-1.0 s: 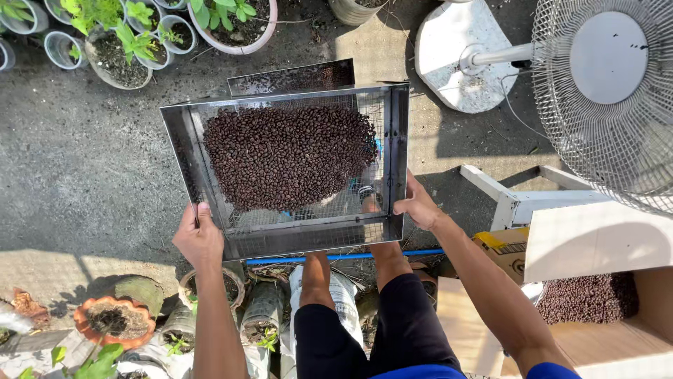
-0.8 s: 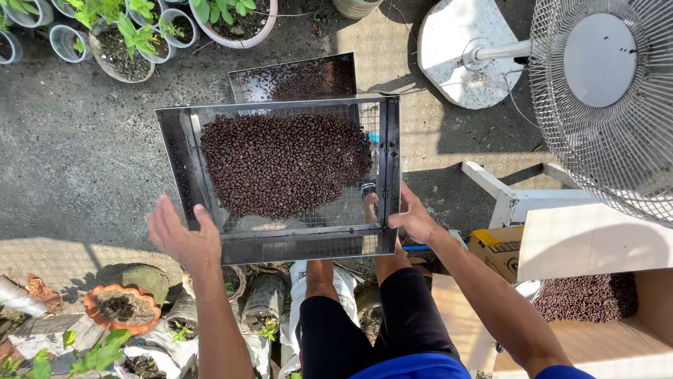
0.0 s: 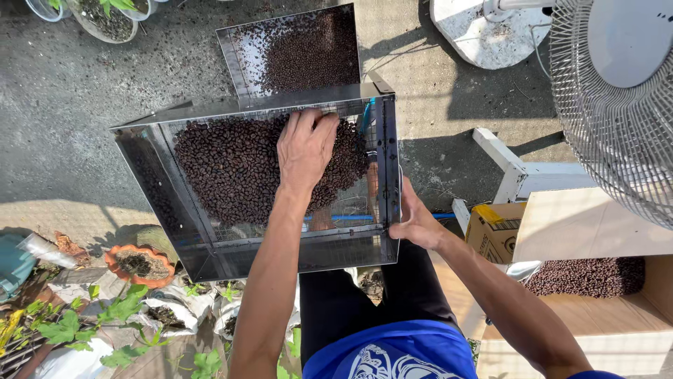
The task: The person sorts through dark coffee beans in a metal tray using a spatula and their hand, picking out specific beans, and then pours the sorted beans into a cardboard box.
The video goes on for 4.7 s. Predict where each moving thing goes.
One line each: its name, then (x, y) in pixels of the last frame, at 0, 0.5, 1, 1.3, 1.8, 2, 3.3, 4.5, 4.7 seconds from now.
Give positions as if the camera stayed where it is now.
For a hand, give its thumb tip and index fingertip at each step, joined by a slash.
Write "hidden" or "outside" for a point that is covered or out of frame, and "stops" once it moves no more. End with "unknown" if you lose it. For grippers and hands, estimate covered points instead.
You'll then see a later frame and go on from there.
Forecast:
metal mesh sieve tray: (268, 184) (270, 187) (269, 170) (266, 178) (256, 184) (254, 190) (247, 189) (410, 253) (459, 263)
batch of dark coffee beans: (258, 168) (260, 170) (260, 149) (265, 159) (256, 164) (252, 170) (237, 174) (412, 233) (461, 244)
left hand: (334, 125)/(332, 117) (331, 128)/(328, 123) (330, 148)/(325, 140) (357, 127)/(356, 121) (348, 132)/(349, 124) (348, 131)/(344, 125) (288, 166)/(280, 166) (270, 246)/(262, 231) (281, 229)/(272, 219)
right hand: (391, 233)/(388, 170) (396, 235)/(390, 167) (398, 239)/(401, 175) (400, 247)/(400, 179) (389, 247)/(400, 174) (399, 247)/(401, 176) (380, 247)/(387, 179) (422, 363)/(424, 343) (424, 367)/(430, 351)

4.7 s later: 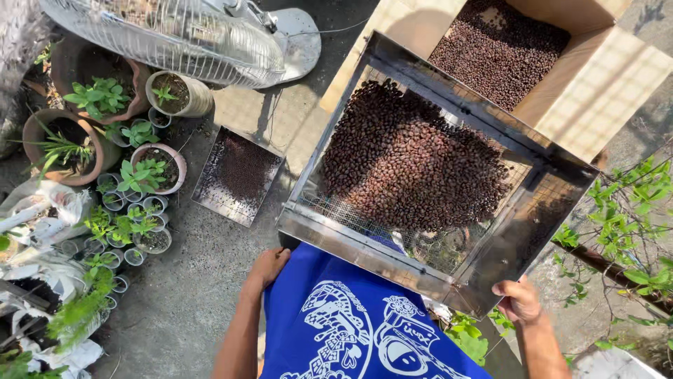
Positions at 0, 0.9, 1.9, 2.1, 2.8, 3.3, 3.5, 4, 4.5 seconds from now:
metal mesh sieve tray: (426, 177) (394, 61) outside outside outside outside outside outside outside
batch of dark coffee beans: (410, 163) (392, 56) hidden hidden hidden hidden hidden hidden hidden
left hand: (289, 260)/(285, 260) (463, 187)/(447, 156) outside unknown
right hand: (494, 284)/(487, 266) (401, 149)/(414, 132) outside outside outside outside outside outside outside

